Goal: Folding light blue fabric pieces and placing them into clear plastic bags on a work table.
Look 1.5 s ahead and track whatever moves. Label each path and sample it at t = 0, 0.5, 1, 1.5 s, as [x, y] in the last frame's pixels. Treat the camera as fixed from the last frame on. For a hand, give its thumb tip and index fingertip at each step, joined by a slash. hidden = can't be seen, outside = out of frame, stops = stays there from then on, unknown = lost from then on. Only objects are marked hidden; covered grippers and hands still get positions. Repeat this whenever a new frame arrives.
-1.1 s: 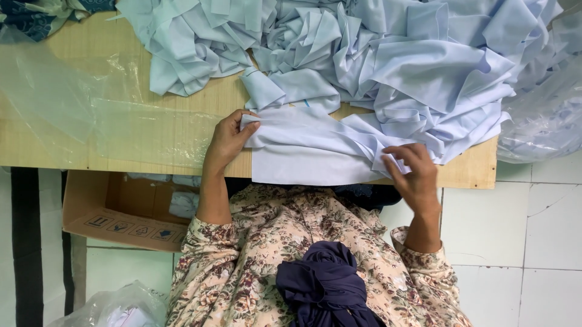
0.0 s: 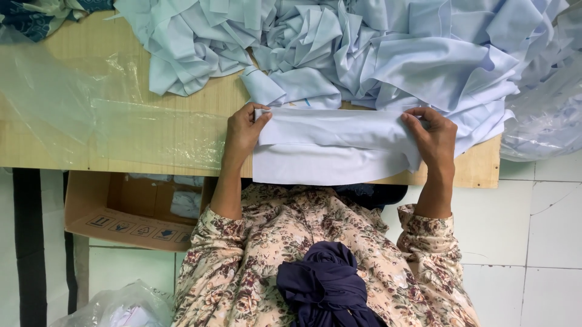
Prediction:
left hand: [267, 115]/[268, 112] [262, 116]/[260, 108] [300, 132]/[302, 122] [333, 148]/[336, 138]
right hand: [404, 116]/[407, 114] [435, 123]/[436, 101] [425, 142]/[440, 138] [423, 143]/[432, 144]

